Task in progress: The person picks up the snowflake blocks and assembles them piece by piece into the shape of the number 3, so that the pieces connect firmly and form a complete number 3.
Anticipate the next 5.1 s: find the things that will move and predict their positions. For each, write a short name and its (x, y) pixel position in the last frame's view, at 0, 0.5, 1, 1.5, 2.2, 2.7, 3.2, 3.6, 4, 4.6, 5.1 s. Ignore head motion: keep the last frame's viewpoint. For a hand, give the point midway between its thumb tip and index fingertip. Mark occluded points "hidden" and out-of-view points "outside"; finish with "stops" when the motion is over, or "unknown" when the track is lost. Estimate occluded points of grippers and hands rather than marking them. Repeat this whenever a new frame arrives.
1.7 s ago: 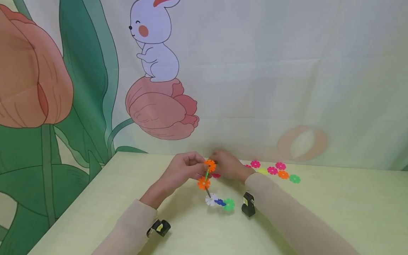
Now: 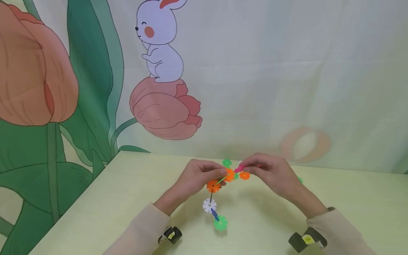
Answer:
multicolored snowflake block chain: (214, 187) (215, 186) (218, 188) (218, 189) (220, 194) (211, 188) (210, 188) (210, 187) (210, 188) (211, 190) (213, 192)
pink snowflake block: (239, 169) (239, 169) (237, 169) (235, 170) (235, 173) (227, 167) (227, 166) (226, 166) (227, 167) (229, 170) (232, 172)
pink snowflake block: (223, 176) (223, 176) (223, 176) (223, 176) (223, 176) (223, 176) (223, 176) (223, 176) (224, 178) (240, 167) (243, 168)
right hand: (239, 167) (239, 168) (238, 170) (236, 170) (234, 171) (235, 163) (222, 169) (221, 174) (223, 174) (238, 164) (243, 164)

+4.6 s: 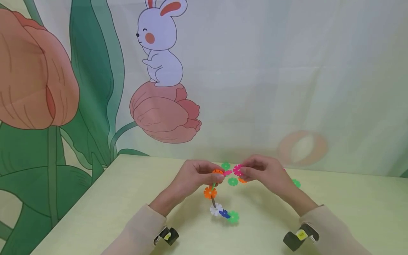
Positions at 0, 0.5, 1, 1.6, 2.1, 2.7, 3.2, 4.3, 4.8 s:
multicolored snowflake block chain: (210, 193) (212, 194) (213, 194) (213, 196) (221, 201) (220, 203) (212, 201) (217, 205) (219, 207)
pink snowflake block: (228, 173) (231, 174) (231, 176) (231, 177) (233, 178) (224, 185) (220, 180) stops
pink snowflake block: (238, 170) (242, 171) (240, 173) (240, 174) (240, 173) (232, 176) (225, 173) stops
green snowflake block: (233, 182) (233, 182) (233, 182) (233, 182) (233, 182) (233, 182) (233, 182) (235, 175) (239, 171)
left hand: (222, 171) (225, 173) (227, 174) (227, 174) (232, 176) (228, 174) (222, 170) stops

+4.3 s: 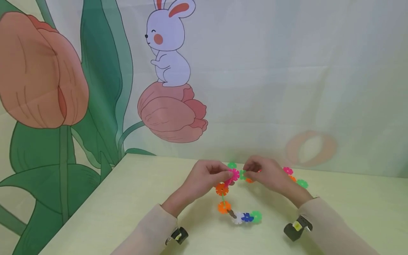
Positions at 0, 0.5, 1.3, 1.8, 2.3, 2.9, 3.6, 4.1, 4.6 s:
multicolored snowflake block chain: (224, 205) (226, 207) (227, 207) (229, 208) stops

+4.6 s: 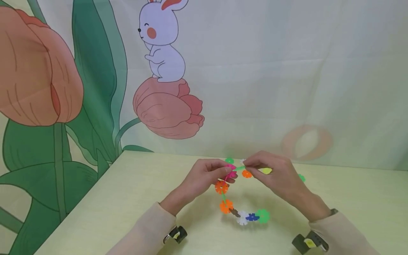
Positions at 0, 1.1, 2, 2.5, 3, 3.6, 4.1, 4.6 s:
multicolored snowflake block chain: (226, 205) (218, 199) (218, 200) (221, 201) (223, 200) (226, 200) (229, 198) (225, 199)
orange snowflake block: (247, 174) (247, 174) (247, 163) (247, 164) (245, 166) (246, 163) stops
right hand: (243, 166) (239, 164) (247, 161) (247, 161) (246, 164) (246, 161) stops

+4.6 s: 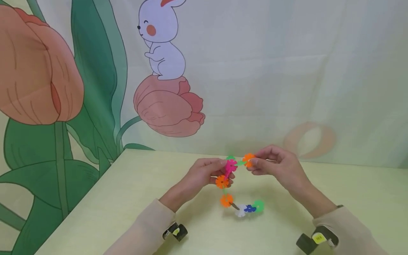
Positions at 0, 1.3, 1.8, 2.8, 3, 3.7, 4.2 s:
multicolored snowflake block chain: (226, 198) (224, 195) (224, 195) (226, 196) (225, 195) (225, 193) (226, 188)
pink snowflake block: (228, 174) (228, 175) (229, 175) (233, 177) (233, 177) (235, 177) (236, 175)
pink snowflake block: (231, 166) (233, 166) (234, 167) (239, 170) stops
green snowflake block: (240, 163) (243, 165) (244, 166) (248, 171) (248, 170) hidden hidden
orange snowflake block: (249, 161) (252, 163) (253, 163) (256, 171) (255, 172) (250, 172) hidden
yellow snowflake block: hidden (269, 171) (265, 160) (243, 157) (241, 159) stops
left hand: (228, 164) (230, 165) (230, 167) (235, 169) stops
right hand: (249, 157) (266, 168) (261, 156) (243, 156) (242, 157) (241, 159) (243, 161)

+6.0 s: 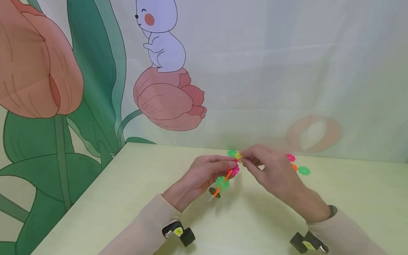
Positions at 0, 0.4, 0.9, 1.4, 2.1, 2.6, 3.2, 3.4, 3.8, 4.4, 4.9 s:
multicolored snowflake block chain: (222, 183) (225, 183) (221, 184) (226, 174) (224, 177) (225, 177) (227, 180) (227, 181) (227, 182) (226, 179) (227, 177)
pink snowflake block: (235, 170) (235, 169) (232, 174) (232, 168) (231, 170) (231, 170) (234, 175) (235, 176) (236, 178) (233, 175) (234, 172)
pink snowflake block: (238, 167) (237, 168) (236, 169) (242, 168) (241, 171) (240, 170) (244, 176) (245, 178) (245, 180) (243, 177) (244, 173)
green snowflake block: hidden hidden hidden (248, 174) (246, 179) (246, 179) (249, 185) (250, 187) (250, 189) (247, 186) (249, 182)
orange snowflake block: hidden hidden hidden (253, 179) (252, 186) (252, 185) (255, 192) (255, 194) (255, 196) (252, 192) (255, 189)
yellow snowflake block: (239, 156) (240, 154) (240, 162) (243, 158) (241, 162) (241, 161) (244, 166) (245, 168) (245, 171) (243, 168) (243, 163)
orange snowflake block: (295, 167) (295, 167) (295, 167) (295, 167) (295, 167) (290, 166) (260, 149) (249, 156) (244, 160) (242, 158) (242, 154)
left hand: (233, 160) (232, 159) (234, 163) (238, 168) (234, 169) (234, 170) (238, 175) (238, 177) (238, 178) (237, 175) (238, 171)
right hand: (238, 159) (237, 157) (235, 162) (238, 160) (275, 151) (285, 163) (257, 145) (247, 151) (243, 156) stops

